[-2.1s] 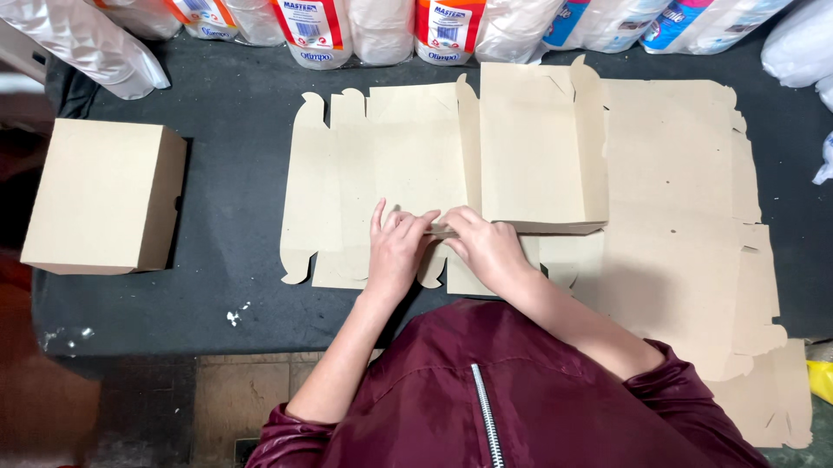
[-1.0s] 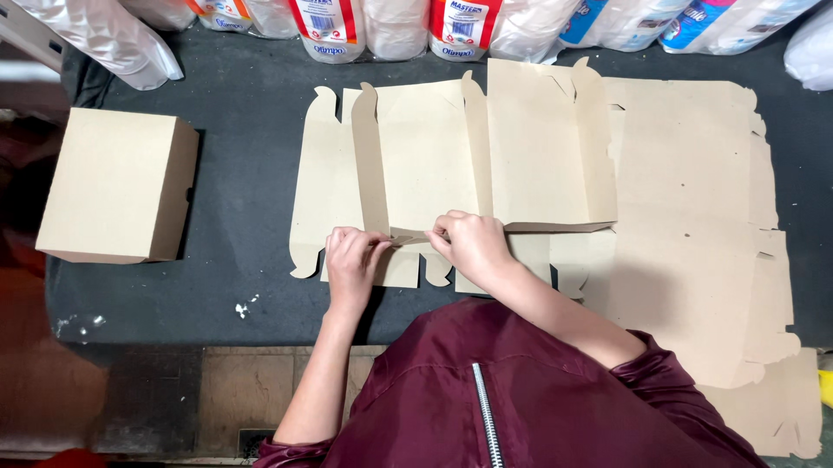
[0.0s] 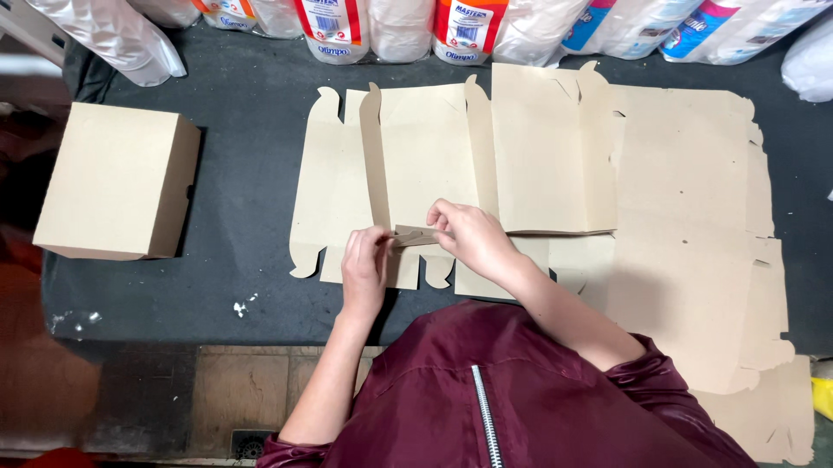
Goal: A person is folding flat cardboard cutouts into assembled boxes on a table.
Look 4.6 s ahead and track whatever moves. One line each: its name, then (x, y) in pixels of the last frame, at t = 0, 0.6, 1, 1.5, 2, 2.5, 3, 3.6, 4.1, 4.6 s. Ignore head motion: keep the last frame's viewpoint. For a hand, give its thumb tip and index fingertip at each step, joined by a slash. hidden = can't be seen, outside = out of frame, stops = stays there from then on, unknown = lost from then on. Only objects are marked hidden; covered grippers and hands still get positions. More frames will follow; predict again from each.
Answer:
tan cardboard clamshell box: (487, 159) (492, 155) (419, 202) (374, 194) (414, 192) (426, 184) stops
left hand: (391, 240)/(390, 233) (398, 235)/(396, 233) (267, 188)/(298, 147) (245, 205)/(255, 207) (437, 288)/(429, 302) (478, 259)/(476, 262) (485, 242)/(476, 247) (488, 236)/(480, 239) (503, 241)/(495, 242) (496, 242)/(494, 241)
right hand: (440, 237)/(433, 230) (440, 238)/(435, 235) (420, 291)/(415, 294) (508, 213)/(496, 218) (606, 148)/(592, 136) (548, 190)/(564, 143) (534, 260)/(530, 243) (547, 260)/(546, 256) (546, 246)/(547, 243) (526, 245)/(529, 247)

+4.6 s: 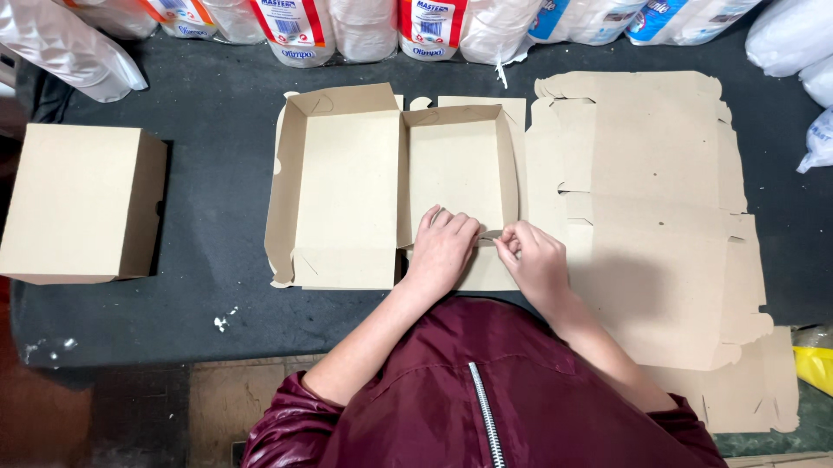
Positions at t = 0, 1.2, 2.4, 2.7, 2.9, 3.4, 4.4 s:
tan cardboard clamshell box: (400, 179) (392, 188) (412, 184) (488, 167) (495, 171) (499, 167) (506, 164)
left hand: (474, 238)/(472, 237) (405, 253)/(400, 255) (447, 258)/(440, 234) (434, 274)/(439, 241) (430, 256)/(437, 246) (379, 249)/(399, 239) (415, 244)/(409, 247)
right hand: (504, 239)/(506, 241) (463, 231)/(468, 235) (473, 231)/(476, 233) (522, 225)/(525, 226) (465, 260)/(466, 232) (463, 233)/(464, 234) (468, 233)/(470, 235)

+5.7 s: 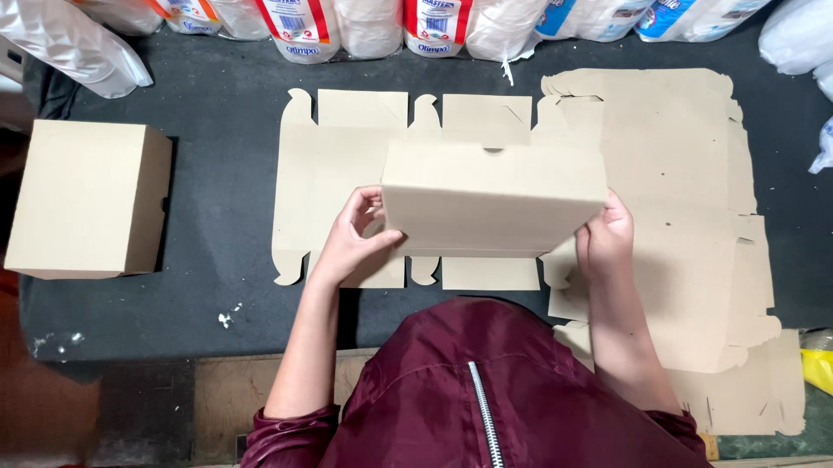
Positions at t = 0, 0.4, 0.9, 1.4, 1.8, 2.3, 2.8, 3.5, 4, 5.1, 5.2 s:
tan cardboard clamshell box: (493, 199) (473, 191) (469, 202) (438, 227) (415, 215) (51, 187) (54, 180) stops
tan cardboard clamshell box: (351, 169) (351, 169) (351, 169) (351, 169) (351, 169) (351, 169) (351, 169) (432, 183) (434, 179) (422, 182) (418, 182)
left hand: (406, 251)/(391, 199) (407, 207)/(390, 193) (392, 226)/(382, 205) (370, 264)/(343, 200) (346, 261)/(302, 201) (25, 253)/outside (419, 267)/(412, 222) (466, 227)/(468, 226) (466, 236)/(468, 240) (378, 293)/(382, 253) (377, 283)/(381, 256)
right hand: (576, 207)/(580, 200) (542, 200)/(549, 186) (538, 203)/(547, 186) (514, 235)/(511, 177) (548, 188)/(529, 159) (612, 189)/(606, 173) (549, 217)/(550, 197) (599, 260)/(561, 235) (541, 247)/(544, 241) (448, 290)/(435, 288) (441, 283)/(426, 274)

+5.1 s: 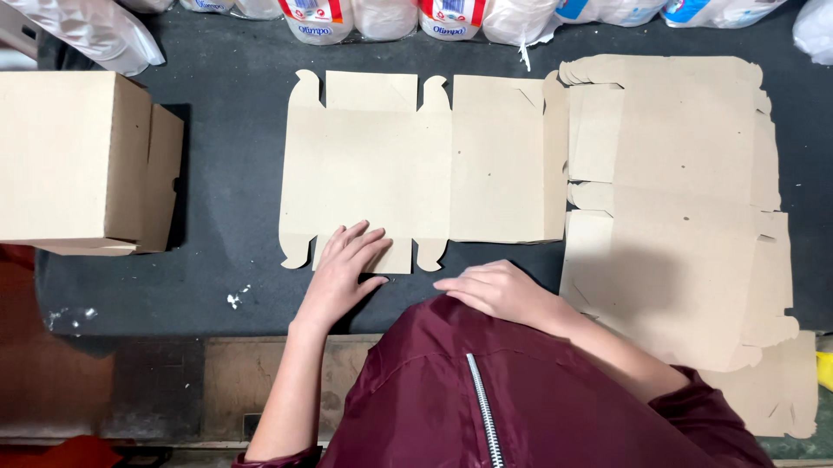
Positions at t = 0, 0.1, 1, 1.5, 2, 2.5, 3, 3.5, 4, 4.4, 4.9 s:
tan cardboard clamshell box: (432, 169) (429, 168) (430, 149) (419, 144) (424, 146) (420, 145) (422, 138) (384, 180) (324, 154) (356, 169) (407, 162)
left hand: (384, 281)/(390, 241) (384, 272)/(388, 245) (401, 219)/(394, 215) (402, 222)/(398, 219) (344, 276)/(332, 220) (353, 239)/(350, 237) (364, 234)/(357, 237) (266, 237)/(214, 190) (278, 277)/(258, 251) (431, 282)/(442, 268) (454, 261)/(473, 235)
right hand: (455, 280)/(442, 278) (448, 273)/(433, 264) (441, 213)/(436, 213) (423, 214)/(418, 215) (437, 217)/(434, 213) (409, 223)/(415, 226) (406, 225)/(413, 228) (411, 265)/(428, 255) (452, 233)/(440, 182) (504, 195)/(525, 162) (537, 196)/(532, 161)

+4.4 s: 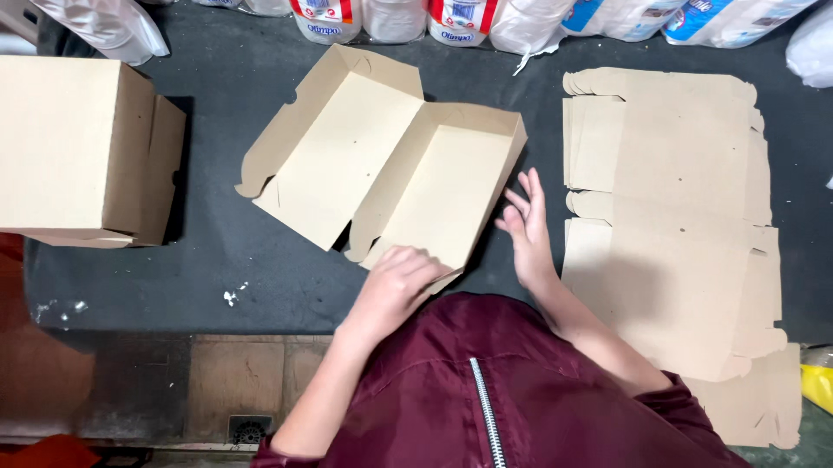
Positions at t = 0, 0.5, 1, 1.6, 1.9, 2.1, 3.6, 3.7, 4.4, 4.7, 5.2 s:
tan cardboard clamshell box: (388, 166) (416, 167) (419, 164) (420, 159) (419, 157) (421, 159) (425, 160) (427, 160) (477, 165) (485, 161) (487, 158)
left hand: (434, 285)/(446, 271) (455, 265)/(475, 240) (465, 262)/(477, 239) (462, 215)/(459, 219) (465, 219)/(462, 224) (464, 221)/(462, 224) (442, 220)/(435, 224) (447, 221)/(440, 226) (424, 279)/(437, 232) (425, 253)/(431, 244) (368, 247)/(370, 246)
right hand: (509, 201)/(530, 169) (540, 204)/(536, 168) (531, 260)/(532, 264) (530, 229)/(531, 224) (528, 227)/(525, 225) (517, 227)/(513, 226) (474, 224)/(481, 224) (472, 224)/(480, 223) (528, 225)/(535, 226) (433, 270)/(439, 242) (449, 232)/(454, 235)

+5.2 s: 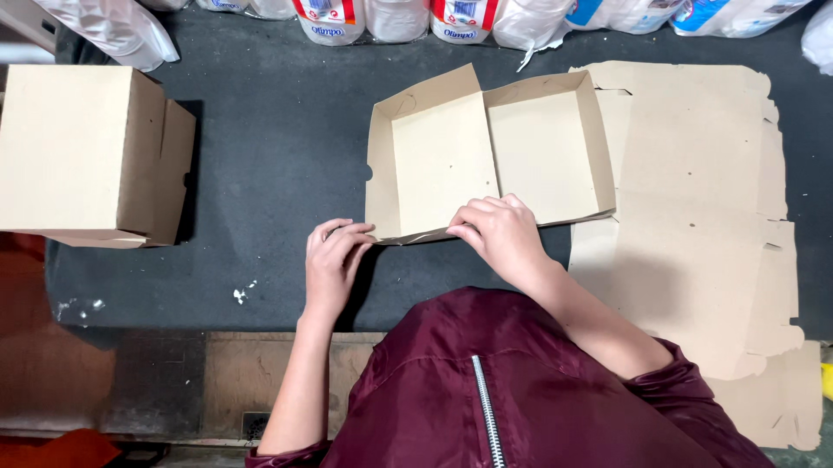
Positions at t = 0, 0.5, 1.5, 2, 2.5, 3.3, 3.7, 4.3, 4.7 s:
tan cardboard clamshell box: (489, 153) (489, 155) (480, 165) (464, 227) (468, 218) (466, 197) (465, 198) (448, 227) (467, 227)
left hand: (372, 244)/(374, 243) (383, 238)/(380, 240) (358, 225)/(359, 201) (380, 238)/(360, 156) (393, 270)/(379, 212) (406, 211)/(384, 191) (408, 208)/(389, 198) (373, 191)/(370, 164) (390, 211)/(381, 182)
right hand: (452, 228)/(457, 231) (451, 223)/(456, 227) (466, 236)/(466, 238) (559, 260)/(549, 269) (565, 247)/(568, 245) (544, 216)/(547, 206) (532, 215)/(537, 217) (515, 246)/(517, 203) (536, 206)/(534, 192)

